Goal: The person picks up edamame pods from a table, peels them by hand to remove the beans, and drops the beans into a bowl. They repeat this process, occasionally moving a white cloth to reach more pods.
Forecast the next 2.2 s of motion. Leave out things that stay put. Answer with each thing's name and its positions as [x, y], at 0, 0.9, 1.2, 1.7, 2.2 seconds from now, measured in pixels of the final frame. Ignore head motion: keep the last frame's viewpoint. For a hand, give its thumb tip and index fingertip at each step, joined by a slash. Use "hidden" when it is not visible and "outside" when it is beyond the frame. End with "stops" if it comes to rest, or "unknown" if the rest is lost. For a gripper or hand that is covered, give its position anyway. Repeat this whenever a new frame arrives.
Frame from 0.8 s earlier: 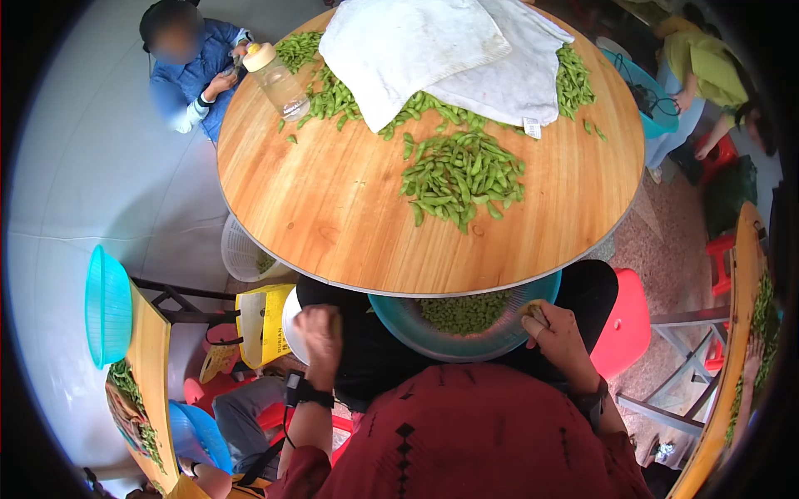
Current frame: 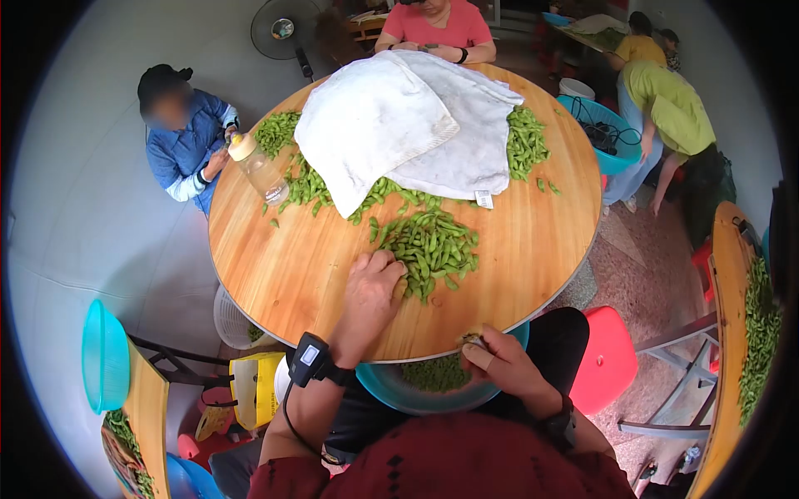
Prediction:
green edamame pod: hidden [445, 326] [443, 334] [440, 347] [436, 350]
left hand: [400, 277]/[403, 266] [435, 330]/[445, 310] [439, 346]/[450, 323] [426, 350]/[440, 335] [422, 348]/[432, 342]
right hand: [467, 348]/[464, 347] [458, 341]/[450, 337] [460, 346]/[452, 339] [452, 351]/[439, 347] [442, 361]/[443, 350]

